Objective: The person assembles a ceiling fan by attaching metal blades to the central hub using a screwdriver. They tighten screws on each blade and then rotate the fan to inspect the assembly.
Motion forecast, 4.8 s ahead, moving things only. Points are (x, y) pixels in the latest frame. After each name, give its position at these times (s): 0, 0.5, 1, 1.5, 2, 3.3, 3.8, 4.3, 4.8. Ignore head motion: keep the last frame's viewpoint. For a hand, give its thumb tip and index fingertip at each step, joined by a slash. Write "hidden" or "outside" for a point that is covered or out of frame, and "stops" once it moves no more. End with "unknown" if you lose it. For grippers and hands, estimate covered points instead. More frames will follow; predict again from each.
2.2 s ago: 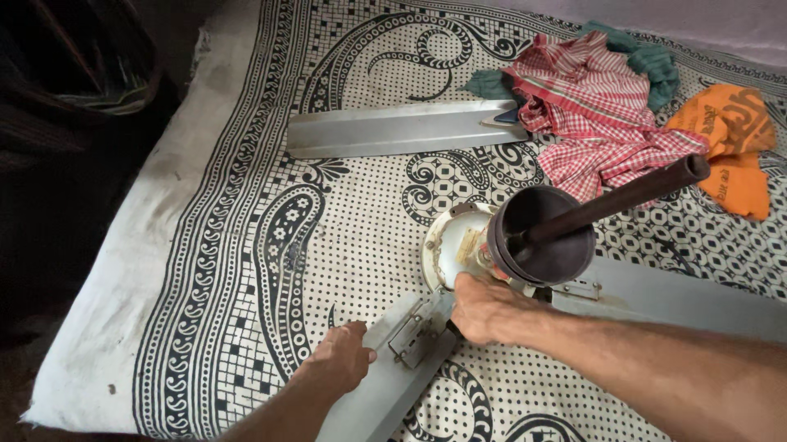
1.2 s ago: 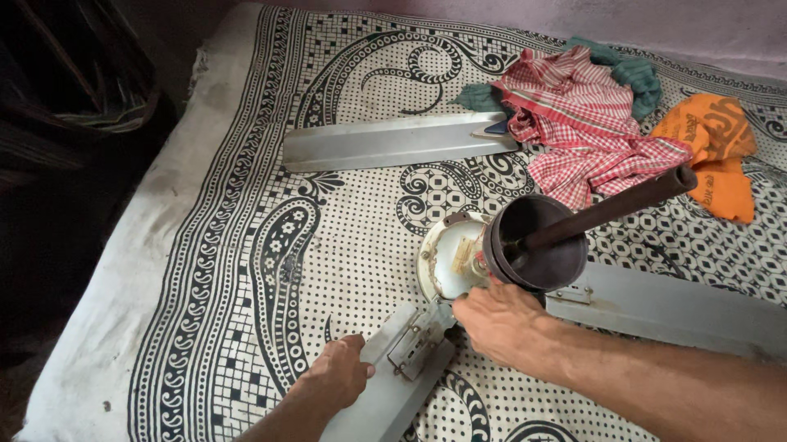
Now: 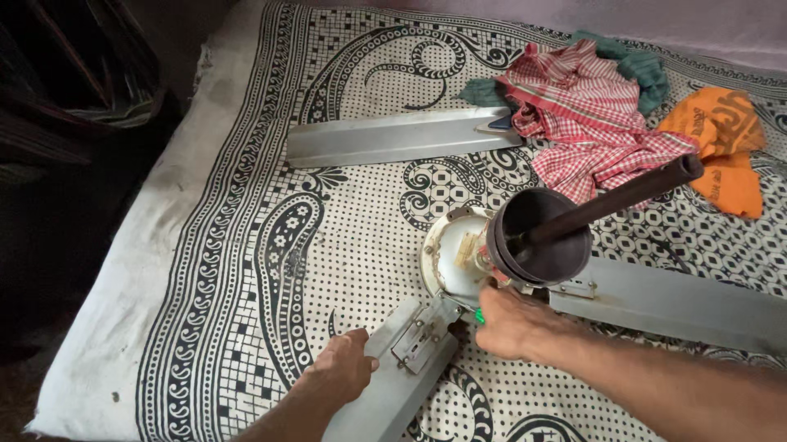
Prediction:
green-handled screwdriver: (477, 314) (475, 315) (473, 315) (481, 325) (489, 334) (481, 337) (466, 313) (487, 329) (465, 304)
right hand: (495, 333)/(500, 322) (471, 311)/(488, 325) (474, 317)/(489, 323) (471, 318)/(481, 326) (473, 313)/(482, 328) (457, 318)/(469, 334) (471, 321)/(487, 318) (472, 308)/(478, 317) (494, 311)/(491, 309)

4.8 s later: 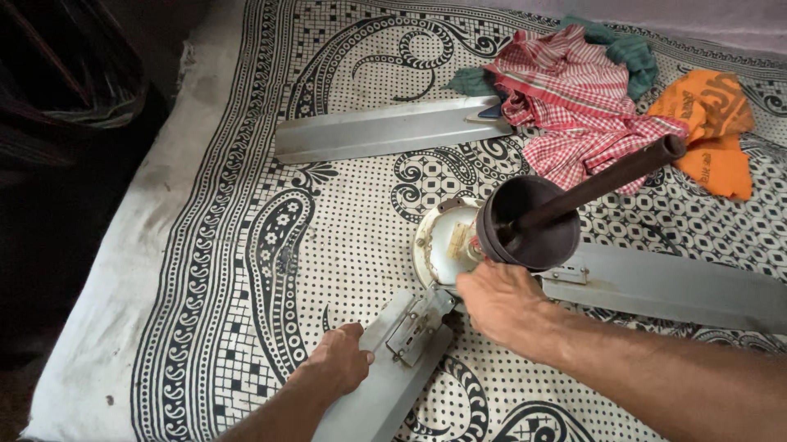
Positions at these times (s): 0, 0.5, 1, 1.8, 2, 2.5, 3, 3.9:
green-handled screwdriver: (455, 291) (465, 306) (474, 320) (466, 304) (464, 300) (458, 291) stops
right hand: (484, 296)/(481, 294) (469, 305)/(464, 298) (458, 301)/(456, 320) (470, 309)/(477, 309) (466, 296)/(476, 292) (465, 293)/(475, 293) (456, 288)/(467, 296) (474, 310)/(483, 299)

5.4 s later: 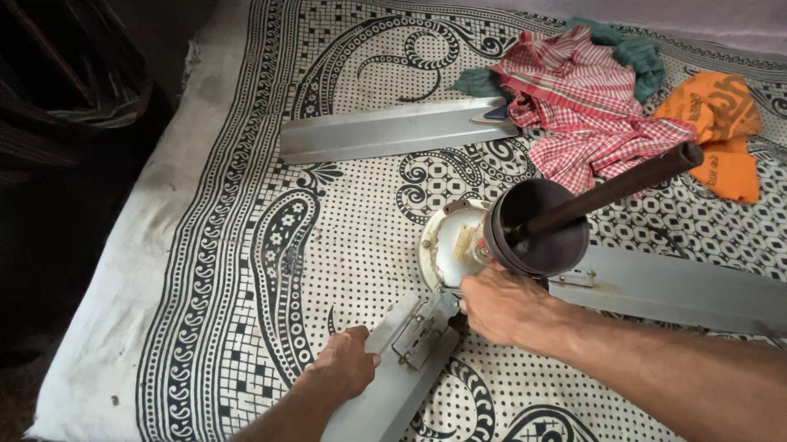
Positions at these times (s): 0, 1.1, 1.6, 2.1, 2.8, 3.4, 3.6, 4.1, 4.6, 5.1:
green-handled screwdriver: hidden hidden hidden (491, 319) (462, 295) (486, 325) (470, 305) (489, 308) (475, 308) (466, 303)
right hand: (474, 308)/(490, 307) (468, 317)/(487, 308) (469, 310)/(480, 319) (460, 296)/(473, 310) (472, 309)/(475, 324) (459, 308)/(471, 317) (474, 312)/(483, 320) (458, 296)/(464, 310) (456, 288)/(465, 307) (457, 302)/(474, 294)

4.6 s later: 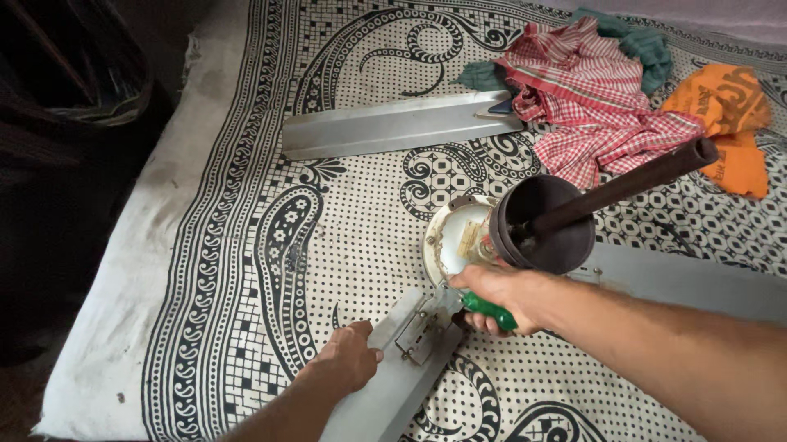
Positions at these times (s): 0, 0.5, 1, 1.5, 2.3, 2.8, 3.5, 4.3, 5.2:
ceiling fan with grey blades and dark downrod: (486, 246) (484, 245) (483, 246) (485, 243) (484, 245) (487, 251) (496, 259) (491, 250) (491, 256)
green-handled screwdriver: (477, 304) (468, 298) (458, 291) (460, 290) (463, 290) (457, 286) (469, 280) (469, 279) (480, 290)
left hand: (378, 351)/(367, 328) (378, 352)/(365, 327) (379, 358)/(364, 338) (379, 357)/(355, 351) (380, 365)/(363, 345) (379, 361)/(358, 353) (425, 410)/(370, 369) (406, 393)/(369, 349) (421, 415)/(385, 353)
right hand: (458, 284)/(467, 303) (460, 299)/(476, 291) (463, 302)/(480, 295) (472, 310)/(490, 315) (494, 309)/(487, 308) (482, 298)/(492, 305) (485, 305)/(481, 297) (489, 297)/(488, 296) (484, 313)/(480, 291)

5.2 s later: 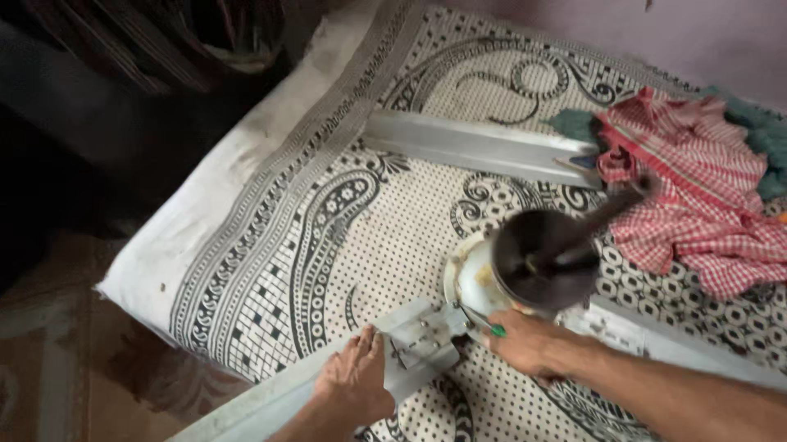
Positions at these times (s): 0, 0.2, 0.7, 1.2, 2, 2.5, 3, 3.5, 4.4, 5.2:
ceiling fan with grey blades and dark downrod: (504, 282) (506, 274) (531, 291) (531, 291) (546, 304) (551, 337) (575, 357) (568, 356) (555, 330) (563, 319)
green-handled screwdriver: (494, 329) (495, 321) (439, 250) (463, 180) stops
left hand: (381, 401)/(375, 335) (385, 364)/(375, 308) (433, 233)/(442, 247) (414, 161)/(417, 165) (445, 250)/(436, 227) (583, 306)/(570, 273) (646, 348)/(619, 315) (583, 298)/(578, 283) (559, 270)/(556, 264) (564, 242)/(554, 231)
right hand: (480, 338)/(486, 319) (489, 334)/(495, 309) (462, 279)/(439, 230) (498, 199)/(492, 142) (594, 193)/(606, 201) (633, 184)/(617, 210) (642, 242)/(670, 317) (655, 222)/(676, 296) (684, 189)/(661, 244) (597, 143)/(616, 183)

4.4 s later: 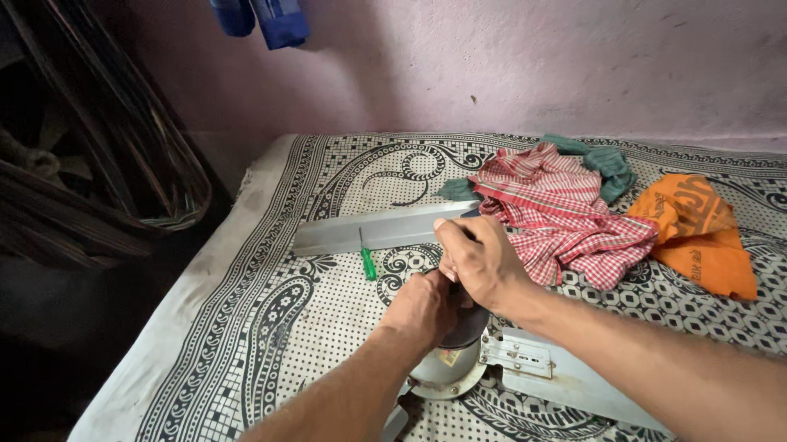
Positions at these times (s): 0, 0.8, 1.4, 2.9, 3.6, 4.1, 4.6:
ceiling fan with grey blades and dark downrod: (443, 355) (447, 343) (433, 333) (421, 333) (442, 328) stops
left hand: (445, 305)/(444, 301) (439, 281)/(432, 276) (358, 353)/(335, 319) outside/(296, 415) (307, 433)/(308, 396) (292, 414)/(304, 401) (293, 397)/(304, 373)
right hand: (438, 222)/(451, 261) (394, 209)/(415, 230) (406, 189)/(425, 206) (423, 162)/(429, 180) (450, 322)/(489, 288) (378, 430)/(398, 374) outside/(325, 396)

